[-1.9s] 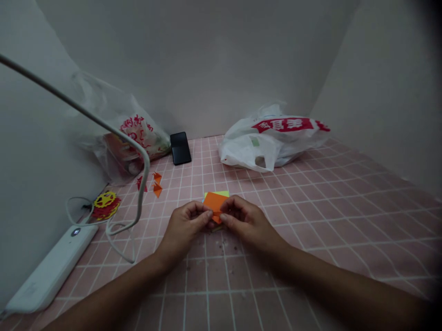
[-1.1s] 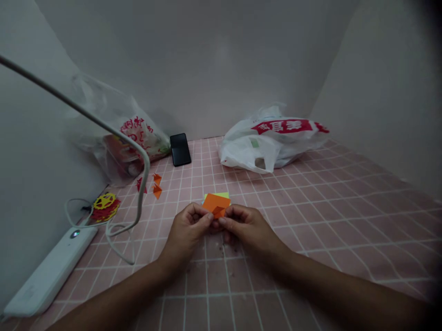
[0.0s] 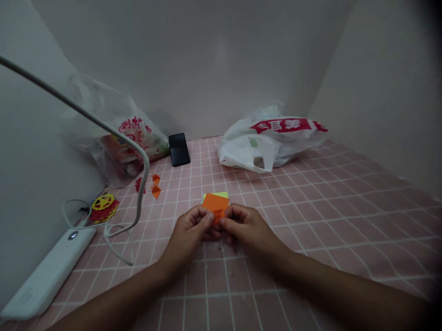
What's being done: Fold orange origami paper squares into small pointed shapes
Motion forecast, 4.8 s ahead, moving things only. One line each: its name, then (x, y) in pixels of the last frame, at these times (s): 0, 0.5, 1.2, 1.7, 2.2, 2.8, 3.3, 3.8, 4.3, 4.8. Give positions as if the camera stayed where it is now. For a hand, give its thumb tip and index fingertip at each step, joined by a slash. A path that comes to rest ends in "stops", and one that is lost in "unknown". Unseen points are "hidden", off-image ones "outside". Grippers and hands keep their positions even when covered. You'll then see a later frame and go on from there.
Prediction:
left hand: (218, 214)/(215, 221) (219, 215)/(214, 222) (218, 217)/(217, 219) (214, 216)/(216, 218) (213, 217)/(215, 221) (212, 218)/(212, 216) (212, 219)/(212, 220) (205, 210)/(207, 215) (210, 216)/(212, 217) (212, 217)/(213, 229)
right hand: (217, 220)/(226, 226) (216, 220)/(226, 226) (216, 217)/(222, 226) (218, 214)/(224, 221) (219, 217)/(222, 223) (220, 215)/(221, 221) (221, 216)/(223, 224) (225, 211)/(227, 218) (225, 212)/(226, 219) (224, 214)/(226, 222)

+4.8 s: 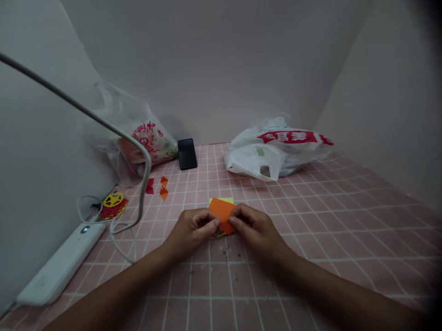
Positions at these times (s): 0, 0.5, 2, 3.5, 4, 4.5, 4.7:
left hand: (219, 221)/(219, 232) (221, 223)/(222, 224) (223, 224)/(225, 225) (221, 224)/(219, 235) (221, 221)/(225, 221) (221, 222)/(219, 229) (223, 224)/(222, 229)

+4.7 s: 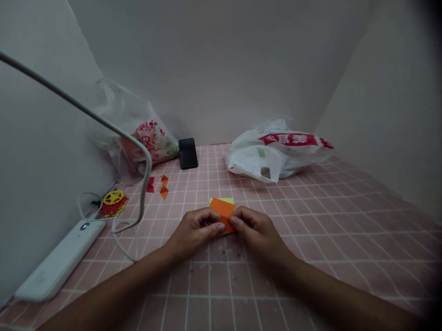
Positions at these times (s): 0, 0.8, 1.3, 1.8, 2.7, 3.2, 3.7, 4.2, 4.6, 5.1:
left hand: (223, 224)/(222, 228) (224, 225)/(223, 228) (225, 226)/(227, 226) (222, 223)/(221, 228) (223, 220)/(218, 217) (221, 219)/(219, 216) (222, 219)/(218, 216) (222, 221)/(220, 218) (222, 220)/(222, 219) (219, 223)/(219, 226)
right hand: (229, 219)/(232, 230) (228, 223)/(229, 229) (229, 224)/(231, 231) (223, 227)/(224, 230) (227, 221)/(229, 226) (228, 221)/(229, 224) (227, 220)/(227, 223) stops

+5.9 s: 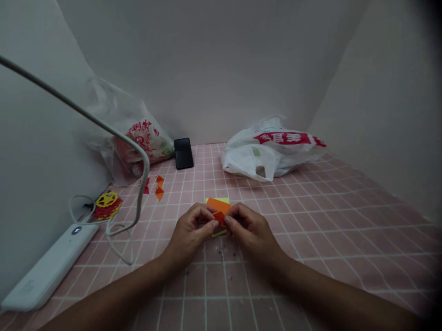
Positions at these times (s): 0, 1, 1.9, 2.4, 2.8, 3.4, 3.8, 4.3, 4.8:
left hand: (218, 222)/(214, 225) (219, 222)/(215, 226) (220, 223)/(215, 224) (221, 224)/(214, 226) (220, 223)/(213, 226) (216, 221)/(209, 224) (214, 218)/(207, 222) (217, 221)/(208, 224) (221, 220)/(210, 212)
right hand: (224, 217)/(228, 226) (225, 218)/(229, 224) (222, 219)/(227, 224) (223, 219)/(227, 226) (223, 218)/(227, 226) (222, 217)/(225, 222) (216, 225)/(220, 223) (217, 224)/(223, 227) (220, 223)/(226, 227)

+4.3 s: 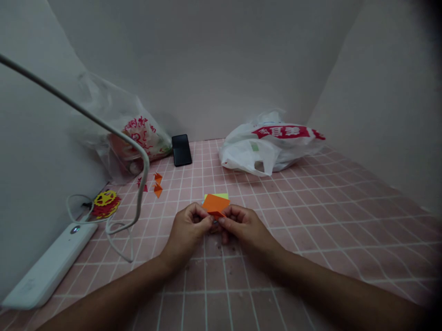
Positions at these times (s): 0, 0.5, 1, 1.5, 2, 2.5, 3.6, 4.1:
left hand: (215, 216)/(207, 220) (219, 216)/(208, 208) (219, 218)/(209, 209) (221, 218)/(216, 214) (220, 218)/(214, 214) (220, 218)/(214, 215) (220, 220)/(216, 219) (220, 221)/(218, 223)

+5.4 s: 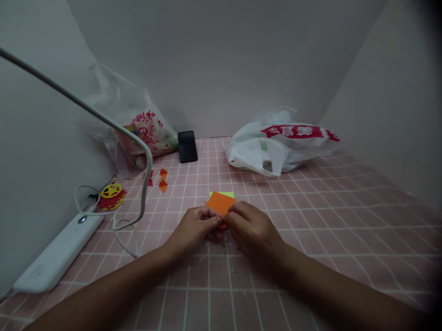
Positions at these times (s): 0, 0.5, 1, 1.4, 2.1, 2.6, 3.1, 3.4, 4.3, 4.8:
small folded orange origami paper: (223, 222) (224, 222) (223, 220) (226, 221) (224, 220) (224, 221) (222, 233) (224, 234) (225, 234) (222, 227)
left hand: (227, 217)/(222, 223) (227, 215)/(223, 223) (223, 213)/(221, 222) (226, 217)/(224, 220) (229, 224)/(226, 219) (229, 223)/(226, 221) (222, 241)/(223, 237) (225, 246)/(226, 238) (230, 240)/(226, 236) (225, 229)/(221, 228)
right hand: (226, 219)/(224, 231) (226, 219)/(223, 230) (228, 216)/(227, 223) (227, 215)/(229, 224) (227, 215)/(231, 224) (227, 217)/(229, 225) (225, 234)/(222, 238) (227, 233)/(226, 238) (226, 232)/(227, 235) (228, 222)/(228, 227)

